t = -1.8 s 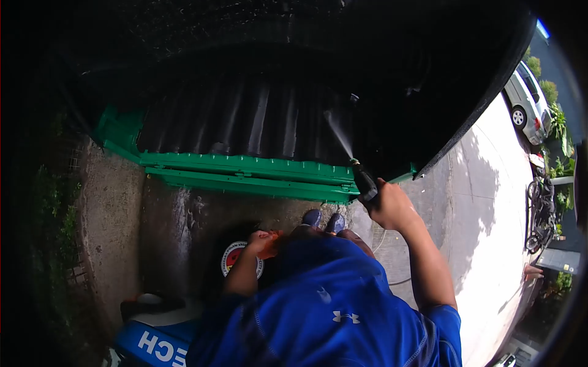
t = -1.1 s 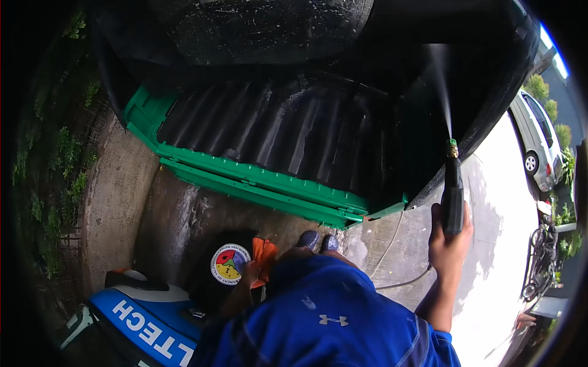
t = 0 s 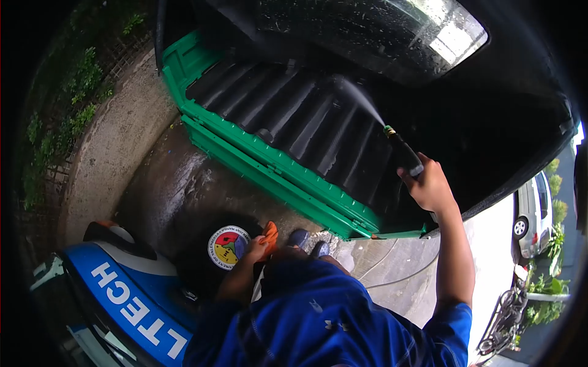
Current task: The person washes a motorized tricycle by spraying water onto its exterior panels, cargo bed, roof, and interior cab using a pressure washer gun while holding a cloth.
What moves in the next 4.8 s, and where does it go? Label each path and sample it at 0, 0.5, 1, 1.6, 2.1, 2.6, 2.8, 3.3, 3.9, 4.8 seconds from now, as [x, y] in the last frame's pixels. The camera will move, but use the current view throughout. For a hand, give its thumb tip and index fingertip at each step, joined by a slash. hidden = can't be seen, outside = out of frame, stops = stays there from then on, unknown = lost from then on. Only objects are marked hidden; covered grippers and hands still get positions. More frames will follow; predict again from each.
black pressure washer gun: [405, 153] [303, 91] [251, 101] [253, 77] hidden hidden hidden hidden hidden hidden
orange cloth: [269, 239] [267, 241] [266, 253] [266, 250] [266, 249] [266, 246] [266, 244] [289, 213] [305, 231] hidden
left hand: [269, 242]/[265, 235] [267, 246]/[262, 240] [266, 254]/[261, 252] [264, 254]/[259, 252] [266, 256]/[255, 250] unknown
right hand: [405, 169]/[415, 166] [303, 101]/[319, 93] [249, 118]/[269, 122] [250, 96]/[270, 95] unknown

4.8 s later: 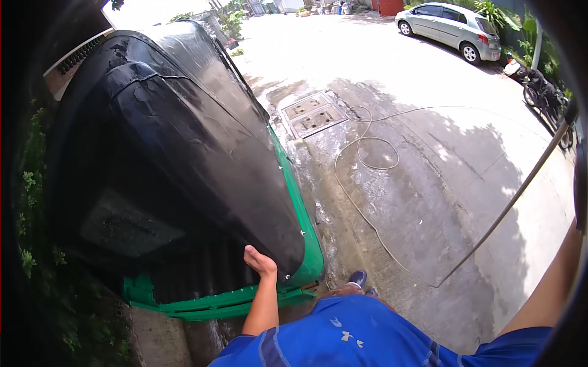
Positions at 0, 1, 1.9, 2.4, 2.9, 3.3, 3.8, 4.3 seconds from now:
black pressure washer gun: hidden [506, 29] [474, 73] [448, 153] [409, 231] [405, 228] [432, 280] [454, 270]
left hand: [246, 246]/[256, 243] [264, 254]/[264, 255] [267, 256]/[263, 253] [267, 256]/[263, 256] [264, 256]/[265, 257] [261, 256]/[262, 256] stops
right hand: [482, 86]/[487, 90] [459, 33]/[450, 34] [488, 81]/[466, 64] [448, 165]/[447, 150] [411, 241]/[407, 232] [406, 239]/[406, 236] [433, 287]/[436, 286] [457, 280]/[460, 279]

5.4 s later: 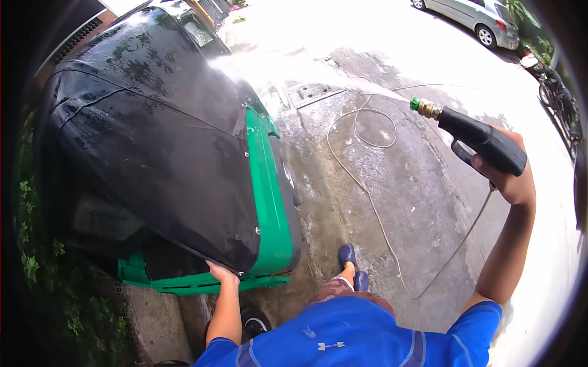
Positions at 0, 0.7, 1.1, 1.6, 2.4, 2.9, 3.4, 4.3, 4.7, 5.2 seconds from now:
black pressure washer gun: [478, 139] [430, 103] [417, 83] [392, 52] [323, 28] [289, 35] [273, 44] [252, 52] stops
orange cloth: hidden [269, 299] [339, 193] [349, 164] [357, 130] [317, 111] [298, 111] [224, 54] stops
left hand: [202, 258]/[215, 248] [265, 281]/[262, 289] [336, 196]/[327, 196] [347, 161]/[341, 168] [361, 127]/[360, 133] [322, 109]/[318, 115] [294, 110]/[292, 115] [222, 49]/[217, 54] stops
right hand: [469, 166]/[467, 139] [442, 114]/[429, 103] [432, 87]/[414, 79] [406, 55]/[388, 49] [331, 26]/[322, 27] [295, 33]/[290, 35] [279, 42]/[277, 43] [257, 49]/[254, 52] stops

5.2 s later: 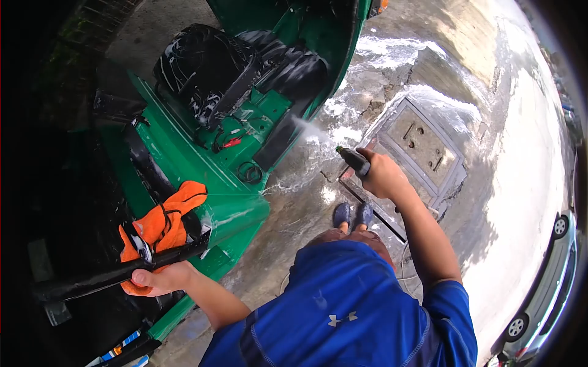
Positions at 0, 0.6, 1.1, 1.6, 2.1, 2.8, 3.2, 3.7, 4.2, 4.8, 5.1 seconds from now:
black pressure washer gun: [355, 161] [343, 95] [320, 77] outside outside outside hidden hidden hidden [209, 14] [420, 218]
orange cloth: [162, 231] [154, 234] [154, 237] [151, 237] [148, 241] [143, 245] [142, 245] [140, 245] [142, 250] [147, 265] [151, 264]
left hand: [132, 273]/[121, 256] [137, 271]/[122, 262] [138, 271]/[123, 262] [137, 270]/[125, 264] [136, 271]/[124, 263] [138, 272]/[129, 267] [140, 273]/[129, 267] [139, 275]/[130, 267] [142, 272]/[131, 267] [145, 259]/[125, 259] [140, 256]/[121, 251]
right hand: [362, 176]/[360, 154] [332, 104]/[350, 84] [307, 92]/[325, 70] outside outside outside outside unknown

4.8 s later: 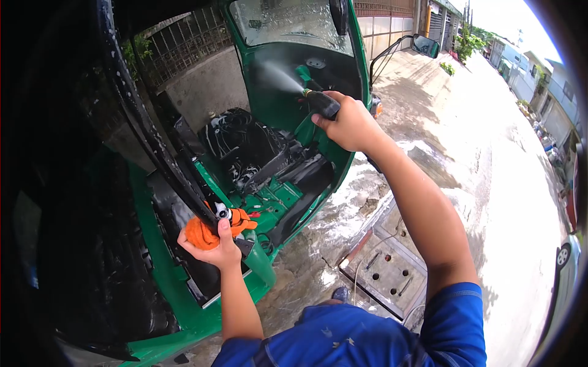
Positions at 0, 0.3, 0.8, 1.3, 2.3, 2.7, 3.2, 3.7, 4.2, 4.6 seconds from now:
black pressure washer gun: [322, 104] [393, 168] [374, 209] [326, 165] [318, 159] [404, 186] hidden [93, 322] [129, 332] [166, 357]
orange cloth: [215, 229] [222, 227] [218, 234] [215, 233] [218, 234] [217, 233] [216, 269] outside outside outside
left hand: [221, 221]/[193, 221] [223, 213]/[202, 208] [223, 216]/[200, 218] [225, 216]/[198, 218] [224, 221]/[200, 219] [226, 219]/[197, 219] [238, 273]/[217, 268] outside outside outside
right hand: [319, 117]/[326, 98] [375, 179]/[394, 154] [360, 224]/[388, 183] [320, 190]/[334, 146] [307, 182]/[328, 133] [398, 236]/[403, 142] unknown

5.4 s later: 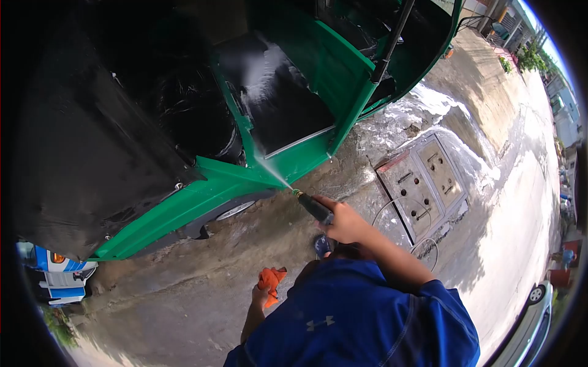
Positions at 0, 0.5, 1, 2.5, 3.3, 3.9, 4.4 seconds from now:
black pressure washer gun: [315, 208] [310, 149] [328, 88] [298, 38] [306, 109] [333, 108] [245, 102]
orange cloth: [270, 284] [262, 276] [286, 285] hidden [265, 264] [253, 252] [253, 250]
left hand: [271, 285]/[265, 283] [264, 281]/[258, 283] [295, 274]/[290, 277] [288, 264]/[284, 265] [269, 271]/[266, 269] [255, 262]/[253, 259] [254, 261]/[251, 257]
right hand: [321, 223]/[318, 194] [311, 161]/[311, 138] [324, 96]/[329, 85] [297, 48]/[304, 36] [341, 119]/[282, 94] [353, 126]/[320, 99] [267, 108]/[232, 95]

